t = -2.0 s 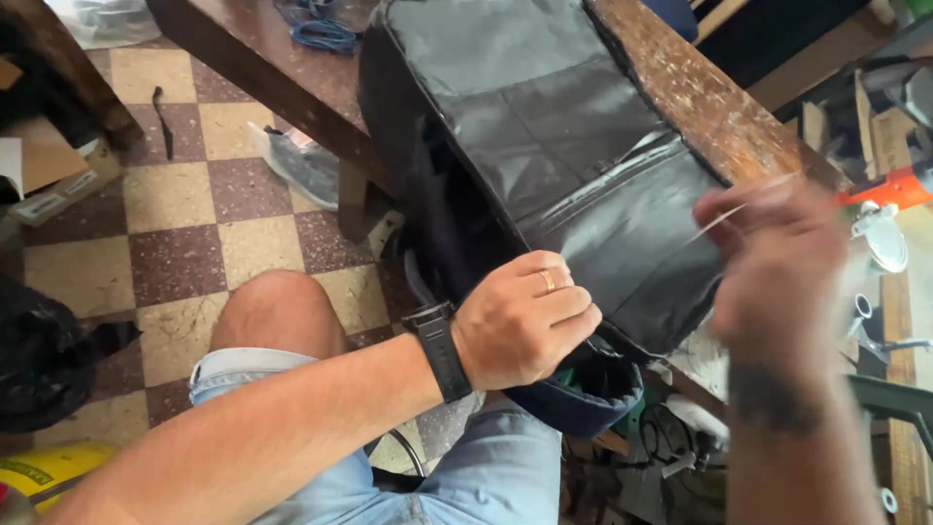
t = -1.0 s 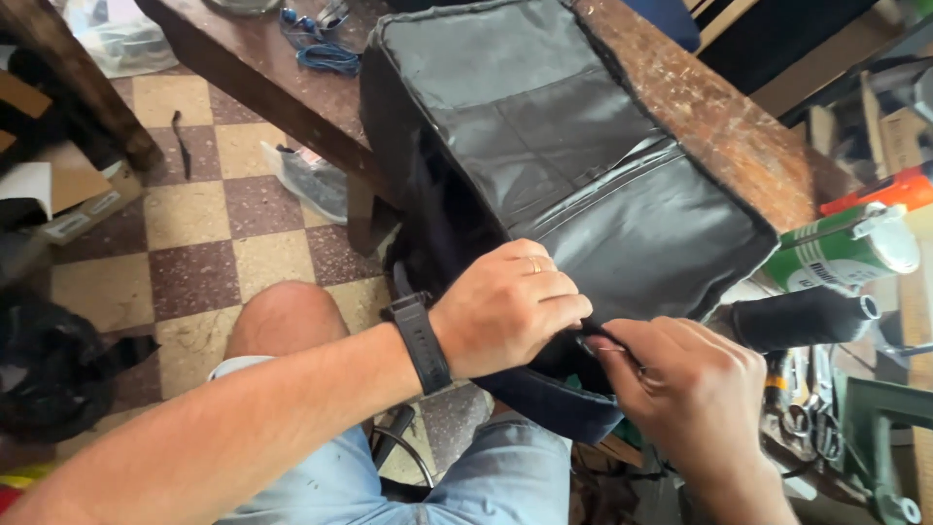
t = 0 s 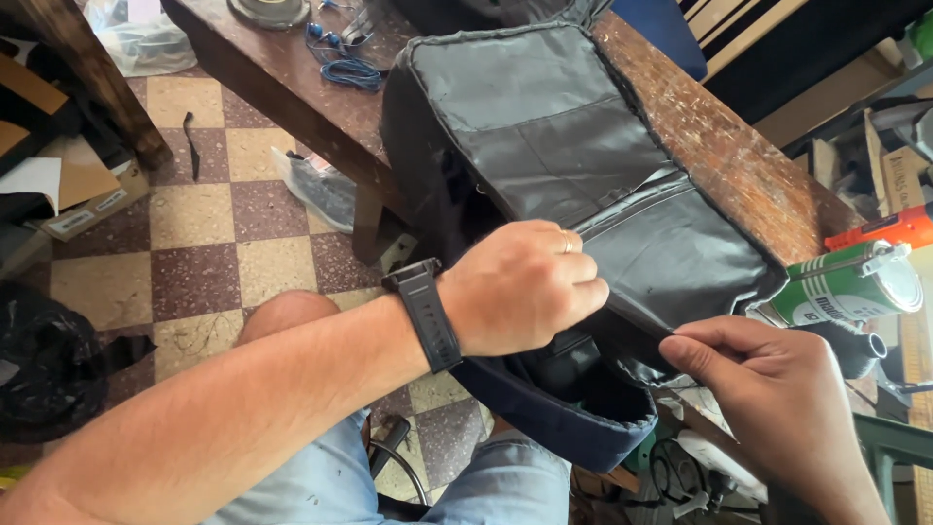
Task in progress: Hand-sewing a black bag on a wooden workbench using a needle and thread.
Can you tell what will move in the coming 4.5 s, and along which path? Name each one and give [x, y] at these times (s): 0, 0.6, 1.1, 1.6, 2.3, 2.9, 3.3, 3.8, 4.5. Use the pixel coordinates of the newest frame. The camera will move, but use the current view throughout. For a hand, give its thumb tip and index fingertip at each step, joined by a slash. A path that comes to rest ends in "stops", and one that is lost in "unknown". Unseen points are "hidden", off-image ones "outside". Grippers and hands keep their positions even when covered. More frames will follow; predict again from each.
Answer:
sewing needle with thread: hidden hidden hidden hidden [613, 340] [610, 344] [598, 352] [620, 336] [570, 360]
left hand: [574, 274]/[560, 304] [594, 301]/[587, 314] [584, 325]/[592, 327] [583, 313]/[562, 334] [585, 317]/[580, 329] [588, 312]/[582, 325] [594, 315]/[576, 328] [575, 304]/[564, 326] [583, 308]/[572, 327]
right hand: [668, 349]/[669, 352] [664, 343]/[665, 341] [635, 351]/[645, 358] [634, 378]/[645, 359] [684, 335]/[627, 330] [679, 336]/[626, 334] [636, 344]/[605, 344] [675, 319]/[650, 323] [648, 339]/[612, 347]

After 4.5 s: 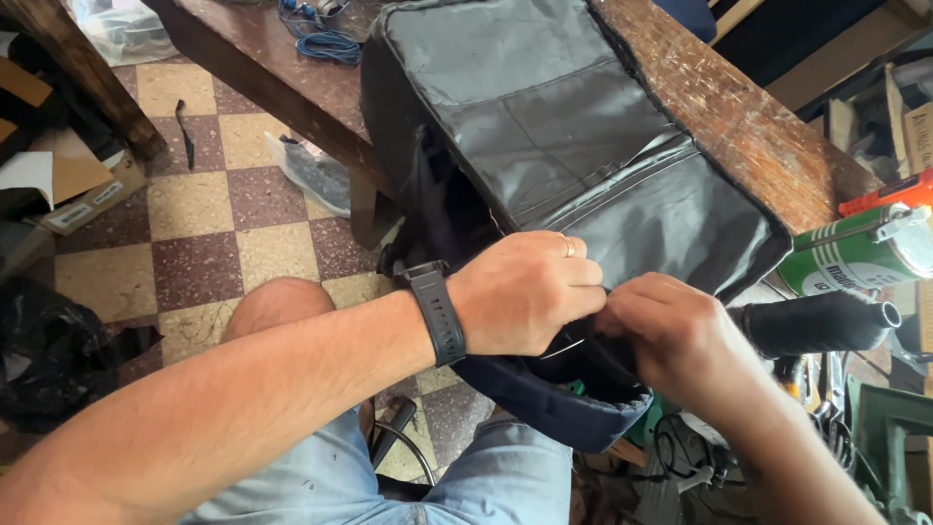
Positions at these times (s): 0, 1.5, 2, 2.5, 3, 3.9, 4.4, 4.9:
black bag: [561, 190] [555, 180] [547, 173] [548, 174] [537, 175] [542, 183] [562, 177] [572, 193]
sewing needle with thread: [566, 349] hidden [593, 338] [599, 332] [607, 306] hidden hidden hidden
left hand: [577, 294]/[567, 314] [590, 291]/[588, 289] [577, 291]/[575, 299] [585, 343]/[579, 301] [587, 293]/[567, 313] [576, 298]/[570, 315] [564, 299]/[564, 313] [576, 295]/[577, 278]
right hand: [647, 324]/[609, 334] [660, 495]/[643, 479] [585, 368]/[563, 360] [588, 364]/[568, 355] [592, 346]/[575, 339] [667, 272]/[649, 256] unknown

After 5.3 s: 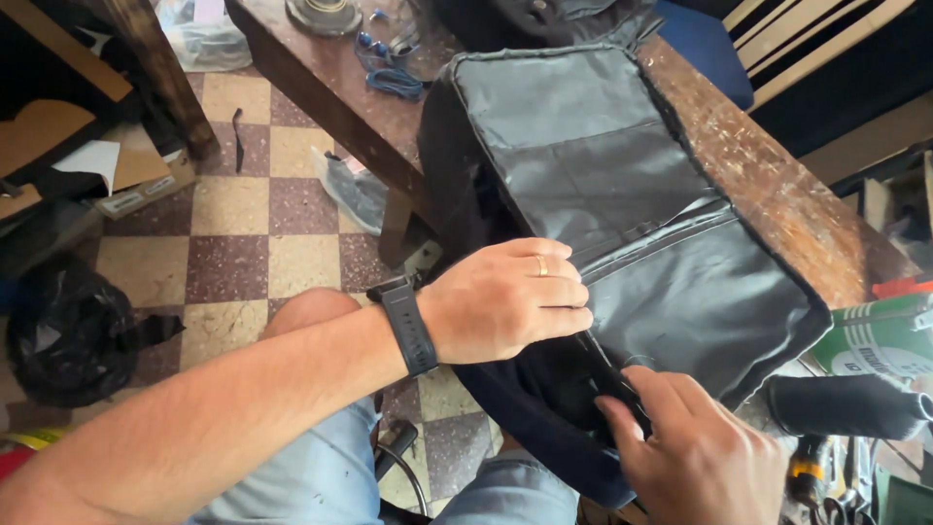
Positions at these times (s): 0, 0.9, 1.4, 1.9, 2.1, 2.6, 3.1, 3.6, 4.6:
black bag: [605, 248] [577, 229] [580, 227] [585, 229] [584, 235] [585, 237] [596, 233] [602, 234] [605, 232]
sewing needle with thread: hidden hidden hidden hidden hidden hidden [655, 373] [643, 367] [631, 366]
left hand: [574, 310]/[586, 319] [614, 277]/[605, 287] [642, 312]/[647, 307] [648, 327]/[659, 331] [630, 339]/[632, 349] [616, 335]/[590, 350] [606, 331]/[603, 344] [597, 323]/[602, 335] [615, 333]/[609, 341]
right hand: [614, 390]/[640, 368] [720, 363]/[732, 345] [712, 359]/[713, 348] [698, 367]/[699, 353] [676, 377]/[678, 361] [686, 409]/[676, 358] [730, 392]/[658, 345] [693, 350]/[663, 352] [668, 354]/[647, 354]

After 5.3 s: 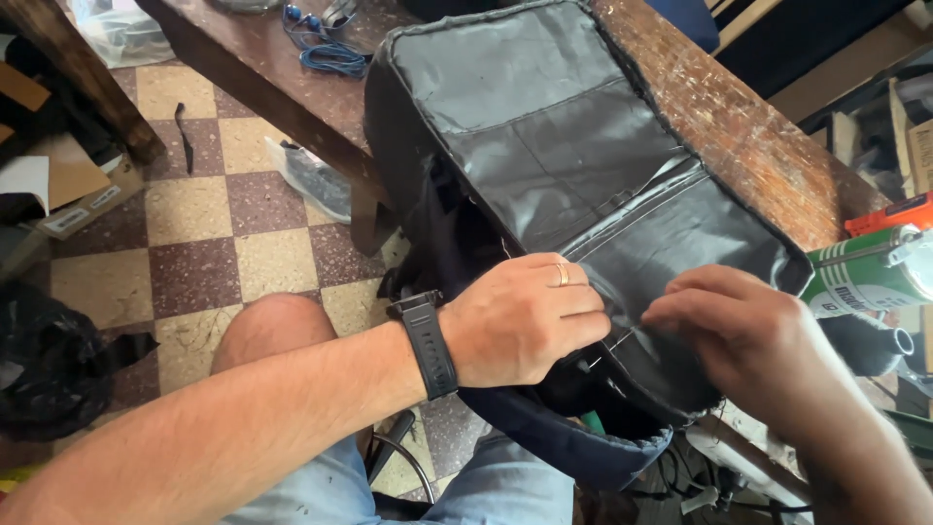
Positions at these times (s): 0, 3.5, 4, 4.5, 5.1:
black bag: [569, 216] [625, 246] [637, 241] [642, 243] [647, 237]
left hand: [591, 313]/[583, 332] [659, 339]/[663, 344] [716, 328]/[724, 320] [710, 334]/[721, 333] [700, 329]/[689, 346]
right hand: [668, 322]/[649, 323] [759, 329]/[718, 340] [793, 362]/[806, 352] [799, 349]/[811, 341] [799, 357]/[812, 336]

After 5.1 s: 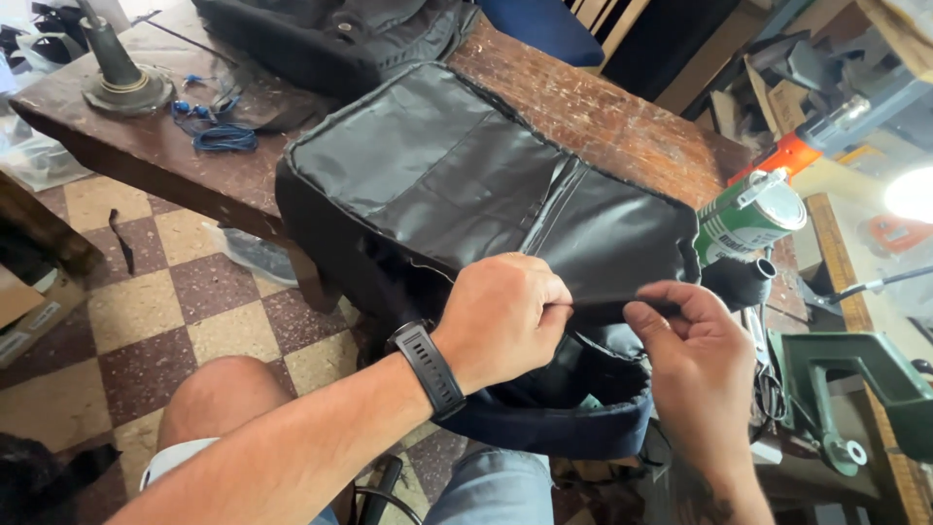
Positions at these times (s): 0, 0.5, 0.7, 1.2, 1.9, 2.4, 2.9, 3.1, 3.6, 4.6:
black bag: [496, 241] [500, 234] [496, 231] [498, 233] [495, 231] [485, 233] [478, 239] [477, 235] [479, 241] [468, 240]
sewing needle with thread: hidden hidden [577, 343] [578, 339] [577, 321] [574, 314] [632, 217] [660, 170] [622, 226] [555, 324]
left hand: [556, 307]/[553, 324] [555, 313]/[552, 324] [557, 312]/[553, 324] [557, 312]/[553, 325] [559, 315]/[546, 338] [546, 319]/[538, 341] [535, 318]/[538, 339] [532, 315]/[537, 338] [539, 329]/[547, 333] [516, 325]/[514, 333]
right hand: [634, 310]/[642, 290] [586, 384]/[572, 370] [578, 370]/[558, 364] [580, 366]/[560, 359] [583, 347]/[564, 345] [577, 367]/[578, 354] [570, 316]/[571, 326] [675, 173]/[650, 180] [700, 201]/[668, 174] [592, 306]/[571, 312]

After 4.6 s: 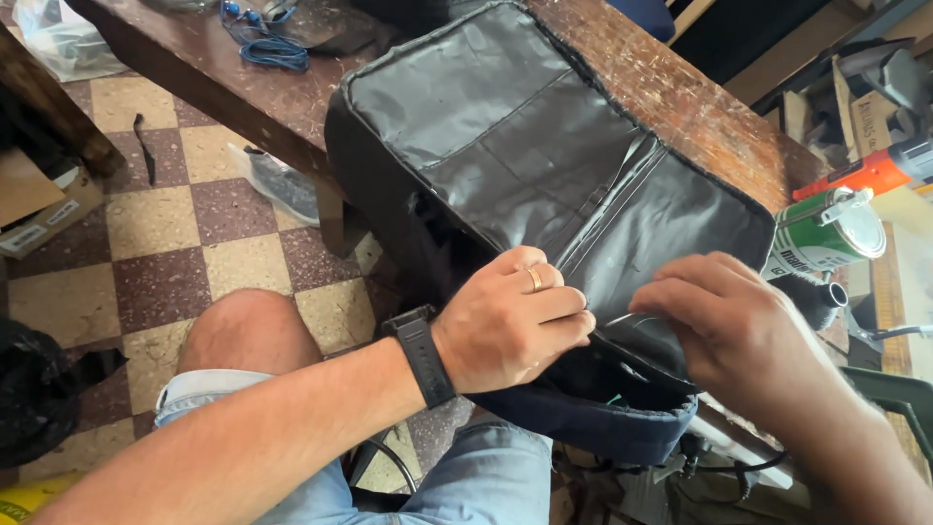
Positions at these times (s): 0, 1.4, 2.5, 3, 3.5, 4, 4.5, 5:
sewing needle with thread: [620, 319] hidden hidden hidden hidden [677, 391] [649, 363] [626, 340]
left hand: [586, 315]/[579, 323] [547, 201]/[581, 196] [587, 234]/[606, 241] [589, 237]/[581, 260] [624, 271]/[604, 285] [612, 307]/[585, 317] [581, 305]/[566, 324] [579, 298]/[565, 324]
right hand: [666, 308]/[642, 310] [718, 274]/[732, 280] [698, 292]/[712, 294] [688, 301]/[704, 301] [678, 309]/[692, 315] [644, 338]/[670, 335] [686, 386]/[678, 336] [690, 330]/[648, 321]

